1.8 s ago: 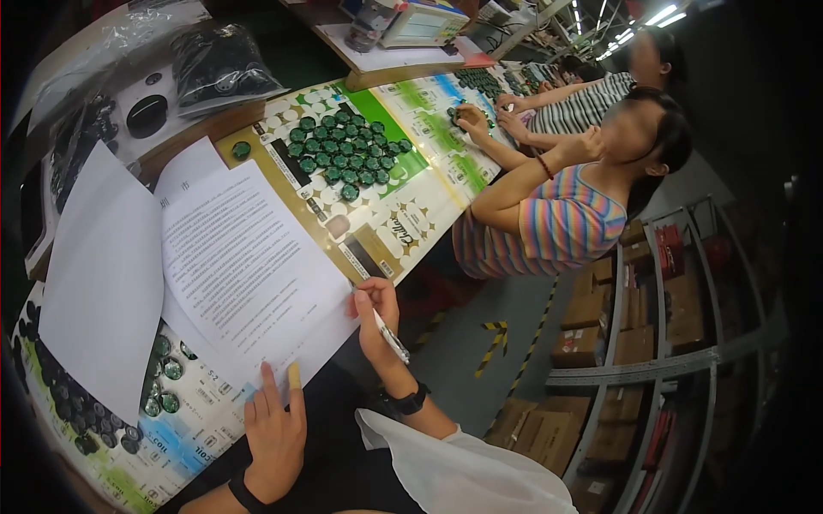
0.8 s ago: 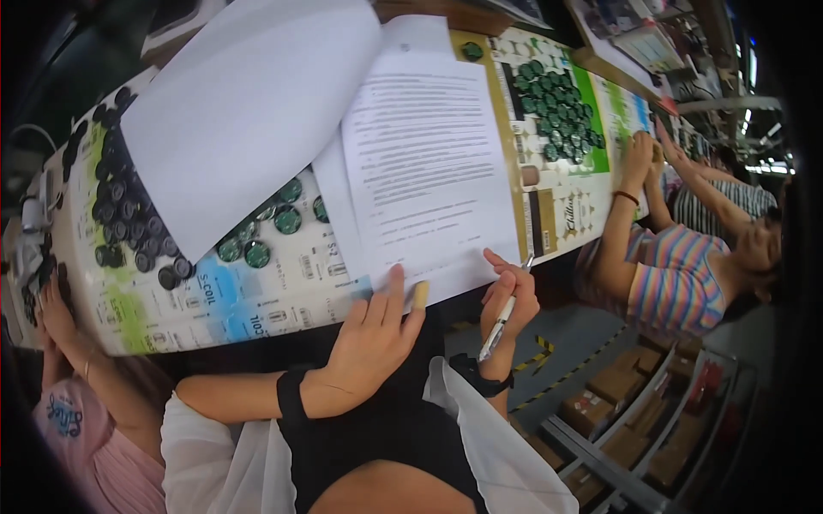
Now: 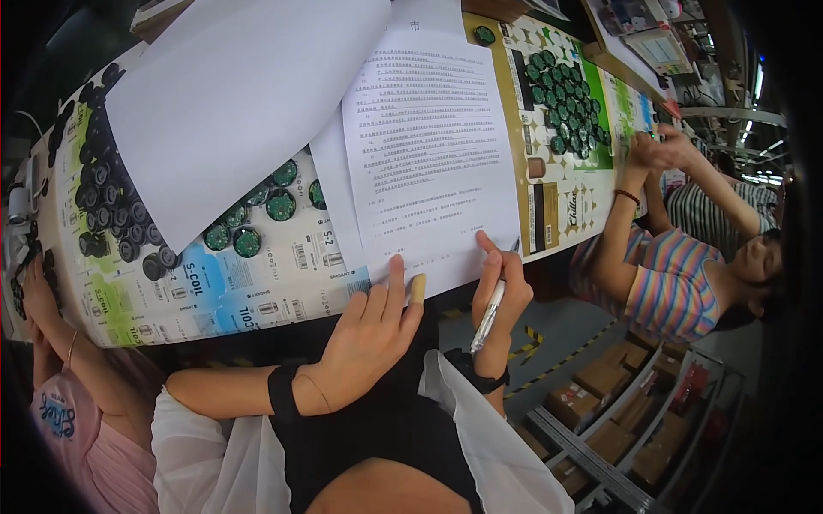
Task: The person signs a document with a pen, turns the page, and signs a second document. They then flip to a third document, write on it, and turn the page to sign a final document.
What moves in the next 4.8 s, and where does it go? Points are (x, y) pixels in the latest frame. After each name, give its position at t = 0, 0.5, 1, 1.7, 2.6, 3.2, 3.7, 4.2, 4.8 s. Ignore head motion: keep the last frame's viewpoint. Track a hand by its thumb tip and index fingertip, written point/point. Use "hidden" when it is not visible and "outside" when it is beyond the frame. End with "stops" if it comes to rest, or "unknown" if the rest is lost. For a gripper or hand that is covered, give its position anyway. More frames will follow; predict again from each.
white pen: (491, 308) (494, 310) (503, 319) (534, 262) stops
stapled paper document: (427, 152) (427, 152) (427, 152) (410, 169) (410, 162) stops
left hand: (392, 316)/(405, 284) (392, 315)/(403, 284) (420, 322)/(437, 286) (444, 295)/(455, 267) (451, 291)/(456, 272) stops
right hand: (494, 252)/(489, 264) (495, 249)/(489, 261) (514, 267)/(505, 256) (494, 219)/(502, 213) (482, 232)/(508, 239) (481, 232)/(506, 239) unknown

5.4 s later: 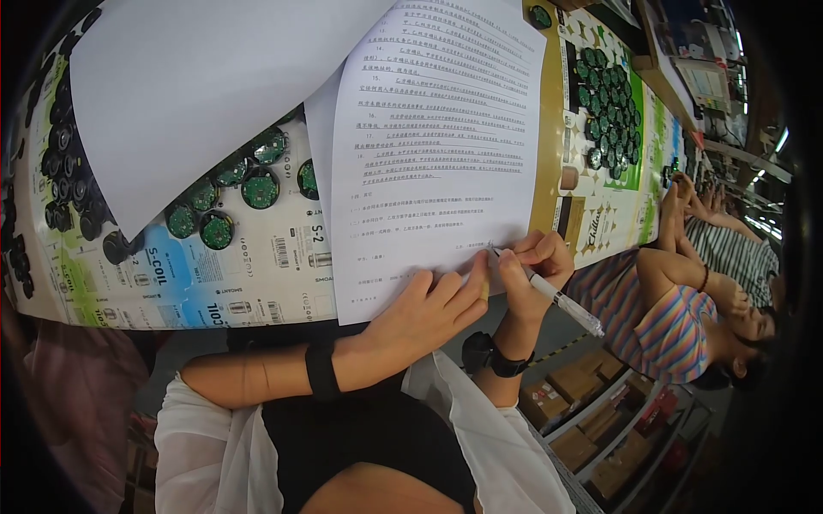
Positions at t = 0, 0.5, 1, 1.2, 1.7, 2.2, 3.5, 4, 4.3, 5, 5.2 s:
white pen: (550, 292) (551, 290) (553, 290) (553, 289) (552, 292) (555, 289) (578, 308) (571, 370) (542, 327) (551, 315) (535, 330)
stapled paper document: (435, 157) (435, 157) (435, 157) (435, 157) (435, 157) (435, 157) (435, 157) (439, 157) (461, 166) (485, 181) (485, 181)
right hand: (502, 250)/(528, 263) (507, 247)/(532, 261) (507, 248)/(535, 261) (508, 247)/(535, 260) (509, 247)/(536, 260) (509, 247)/(535, 259) (560, 266)/(573, 281) (545, 291)/(561, 298) (514, 286)/(533, 288) (542, 257)/(545, 252) (530, 269)/(534, 264)

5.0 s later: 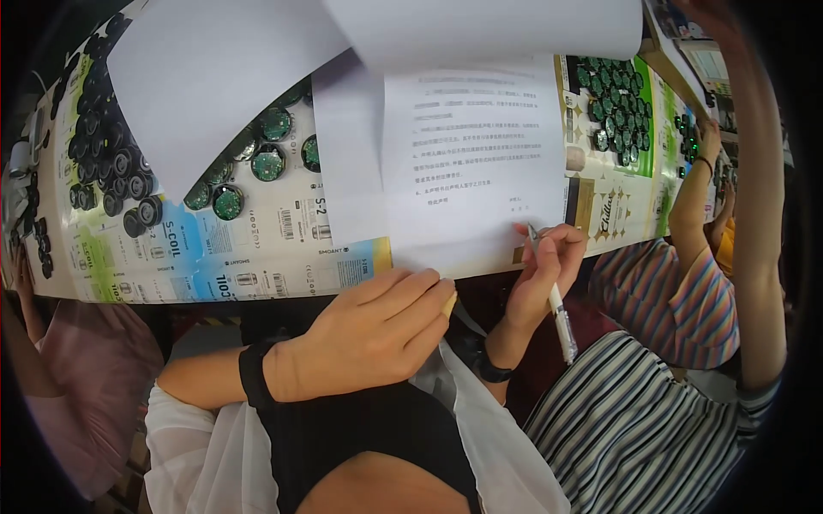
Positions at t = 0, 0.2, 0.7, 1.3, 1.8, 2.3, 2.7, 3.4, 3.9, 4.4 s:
white pen: (557, 299) (539, 314) (558, 337) (557, 350) (550, 353) (552, 359) (543, 341) (542, 349) (541, 354) (549, 382)
left hand: (422, 319)/(438, 295) (410, 292)/(436, 259) (377, 298)/(403, 271) (364, 303)/(385, 275) (354, 306)/(379, 277) (348, 322)/(350, 317) (214, 312)/(247, 237) unknown
right hand: (546, 239)/(549, 234) (532, 249)/(537, 245) (562, 287)/(561, 282) (564, 305)/(559, 299) (557, 310)/(551, 303) (563, 325)/(554, 316) (459, 307)/(402, 291) (464, 338)/(441, 308) (469, 320)/(443, 288) (474, 310)/(408, 294)

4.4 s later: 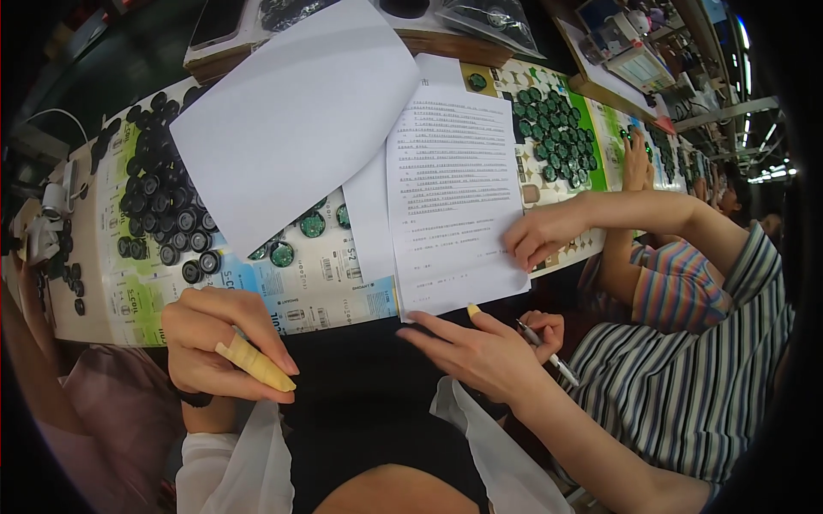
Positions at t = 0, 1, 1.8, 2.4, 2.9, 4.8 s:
white pen: (548, 353) (537, 349) hidden hidden (524, 336) (472, 196)
left hand: (289, 405)/(281, 374) (309, 384)/(295, 370) (347, 302)/(372, 284) (390, 272)/(402, 232) (405, 225)/(414, 181) (416, 257)/(418, 233)
right hand: (471, 314)/(418, 310) (427, 168)/(422, 170) (363, 192)/(370, 141) (395, 219)/(383, 191) (517, 299)/(508, 274) (430, 189)/(455, 184)

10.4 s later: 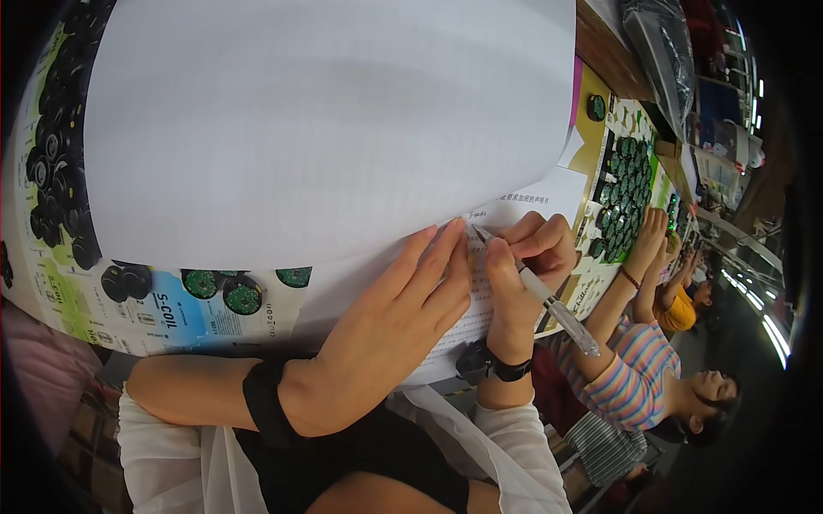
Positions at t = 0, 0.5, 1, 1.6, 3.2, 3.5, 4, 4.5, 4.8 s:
white pen: (536, 288) (543, 283) (544, 287) (549, 283) (551, 283) (555, 281) (555, 277) (558, 276) (562, 276)
right hand: (488, 243)/(522, 253) (491, 237)/(525, 250) (491, 239)/(525, 253) (501, 236)/(533, 252) (504, 235)/(534, 250) (508, 234)/(538, 249) (510, 233)/(540, 248) (513, 232)/(542, 248) (517, 231)/(546, 247)

